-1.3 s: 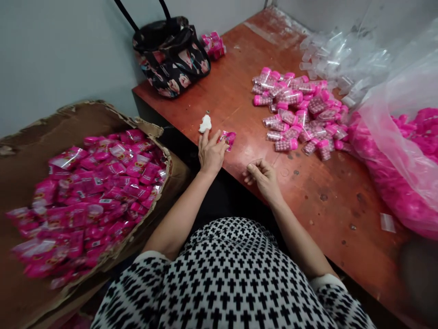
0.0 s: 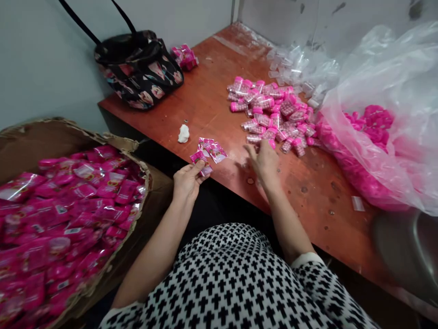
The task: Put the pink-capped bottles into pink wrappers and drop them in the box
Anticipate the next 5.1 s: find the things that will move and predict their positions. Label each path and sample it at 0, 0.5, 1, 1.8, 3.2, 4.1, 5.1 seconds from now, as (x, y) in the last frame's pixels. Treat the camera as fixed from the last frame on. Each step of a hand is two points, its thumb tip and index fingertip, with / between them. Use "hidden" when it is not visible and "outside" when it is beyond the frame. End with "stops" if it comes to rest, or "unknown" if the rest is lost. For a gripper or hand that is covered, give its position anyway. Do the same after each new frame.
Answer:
pink printed wrapper: (201, 163) (205, 163) (213, 162) (221, 157) hidden hidden hidden
pink-capped clear bottle: (269, 144) (270, 143) (226, 180) (228, 177) hidden hidden hidden
left hand: (204, 159)/(199, 167) (206, 161)/(205, 164) (211, 158)/(211, 161) (228, 166)/(227, 170) (136, 167)/(157, 157) unknown
right hand: (247, 144)/(255, 144) (261, 142)/(269, 135) (230, 182)/(230, 176) (229, 182)/(228, 174) (224, 170)/(229, 175) (222, 153)/(225, 145) (254, 143)/(256, 142)

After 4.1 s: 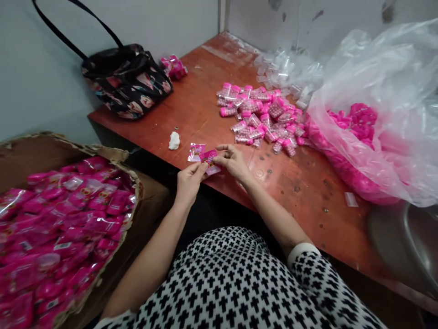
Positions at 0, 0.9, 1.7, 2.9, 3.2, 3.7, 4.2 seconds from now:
pink printed wrapper: (209, 160) (203, 163) (208, 163) (211, 165) (147, 167) hidden hidden
pink-capped clear bottle: (244, 139) (246, 141) (220, 179) (215, 170) (150, 165) hidden hidden
pink printed wrapper: hidden hidden (190, 156) (190, 156) (190, 156) (195, 153) (200, 161)
right hand: (212, 158)/(216, 150) (243, 146)/(246, 145) (218, 183)/(223, 178) (220, 180)/(225, 176) (210, 178)/(217, 175) (213, 168)/(217, 170) (206, 160)/(210, 151)

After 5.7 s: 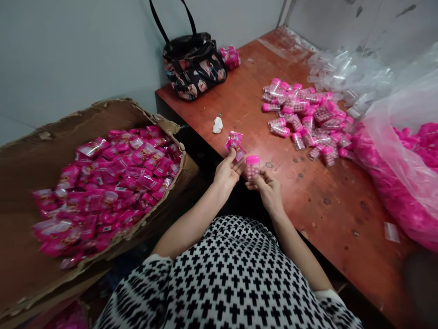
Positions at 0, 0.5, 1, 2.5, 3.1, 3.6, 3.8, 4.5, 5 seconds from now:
pink printed wrapper: (236, 151) (242, 149) (247, 144) hidden hidden hidden hidden hidden hidden
pink printed wrapper: hidden hidden (234, 139) (234, 139) (241, 139) (241, 154) (238, 155) (232, 148) (241, 148)
pink-capped clear bottle: (280, 131) (280, 131) (280, 131) (280, 131) (280, 131) (278, 130) (278, 126) (246, 167) (247, 165)
left hand: (236, 148)/(236, 151) (243, 149)/(240, 157) (253, 154)/(248, 161) (226, 147)/(222, 137) (241, 149)/(241, 142) (243, 157)/(240, 160) (240, 155)/(236, 160) (233, 146)/(234, 151) (247, 155)/(244, 155)
right hand: (253, 175)/(252, 173) (249, 173)/(248, 171) (251, 172)/(250, 169) (245, 158)/(246, 162) (245, 142)/(251, 136) (270, 126)/(281, 128) (270, 126)/(287, 124) (246, 171)/(249, 160) (247, 169)/(255, 156)

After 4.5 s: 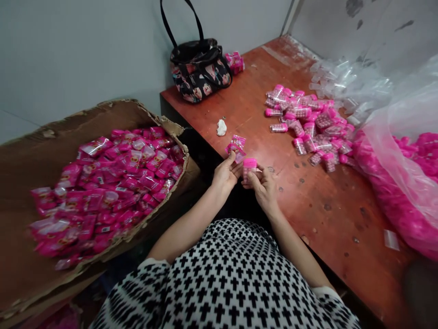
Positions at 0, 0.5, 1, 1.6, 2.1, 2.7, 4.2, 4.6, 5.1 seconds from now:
pink printed wrapper: (236, 152) (245, 152) (246, 149) (248, 164) (230, 152) (241, 154) (242, 160) hidden hidden
pink-capped clear bottle: (249, 171) (251, 169) (252, 167) (257, 175) (244, 170) (248, 172) (246, 165) hidden hidden
left hand: (236, 150)/(237, 154) (251, 159)/(247, 159) (253, 158)/(249, 162) (261, 171)/(255, 180) (241, 159)/(241, 165) (247, 164)/(245, 168) (252, 172)/(250, 175) (214, 143)/(212, 135) (238, 149)/(241, 148)
right hand: (249, 175)/(252, 164) (251, 173)/(258, 160) (251, 172)/(257, 156) (252, 175)/(253, 168) (251, 170)/(251, 156) (249, 178)/(250, 167) (251, 173)/(254, 171) (251, 169)/(250, 170) (252, 151)/(254, 148)

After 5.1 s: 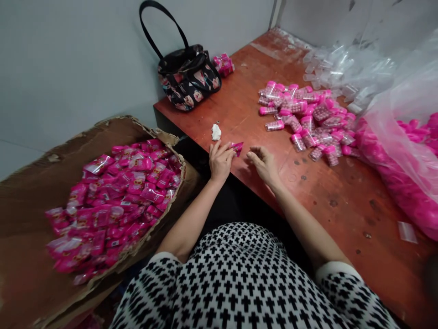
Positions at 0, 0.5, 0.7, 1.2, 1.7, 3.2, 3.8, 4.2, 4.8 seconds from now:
pink printed wrapper: (235, 148) (231, 153) (227, 154) (239, 159) (232, 156) (248, 161) (255, 158) (259, 159) (260, 160)
pink-capped clear bottle: (274, 125) (274, 125) (274, 125) (274, 125) (275, 137) (263, 181) (262, 180) (263, 179) (262, 171)
left hand: (234, 152)/(237, 150) (233, 153)/(232, 157) (230, 155)/(228, 159) (241, 158)/(237, 163) (232, 156)/(230, 161) (250, 159)/(250, 162) (264, 167)/(257, 168) (266, 170)/(263, 174) (266, 172)/(262, 176)
right hand: (248, 153)/(249, 150) (242, 149)/(248, 141) (245, 151)/(250, 143) (241, 145)/(242, 143) (275, 142)/(269, 136) (264, 184)/(269, 175) (261, 185)/(266, 177) (265, 181)/(267, 176) (264, 178)/(267, 175)

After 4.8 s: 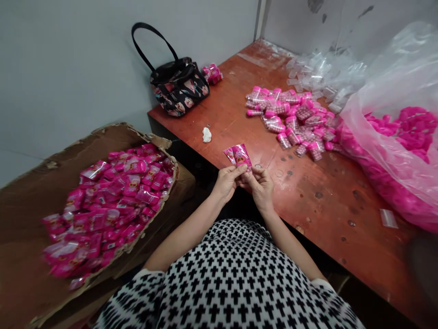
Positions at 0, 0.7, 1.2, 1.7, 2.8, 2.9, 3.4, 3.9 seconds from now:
pink printed wrapper: (242, 156) (161, 164) hidden hidden hidden hidden hidden hidden
pink-capped clear bottle: (244, 166) (159, 164) hidden hidden hidden hidden hidden hidden
pink-capped clear bottle: (283, 141) (283, 141) (283, 141) (283, 141) (245, 170) (238, 173) (238, 170) (238, 168)
left hand: (248, 167)/(247, 172) (177, 169)/(193, 164) (234, 157)/(238, 155) (225, 157)/(225, 158) (223, 155)/(223, 158) (225, 155)/(224, 158) (229, 155)/(230, 160) (238, 160)/(236, 167)
right hand: (247, 173)/(252, 171) (230, 176)/(233, 176) (248, 163)/(250, 165) (229, 153)/(234, 146) (245, 171)/(245, 176) (238, 176)/(239, 179) (236, 173)/(236, 176) (237, 175)/(237, 176)

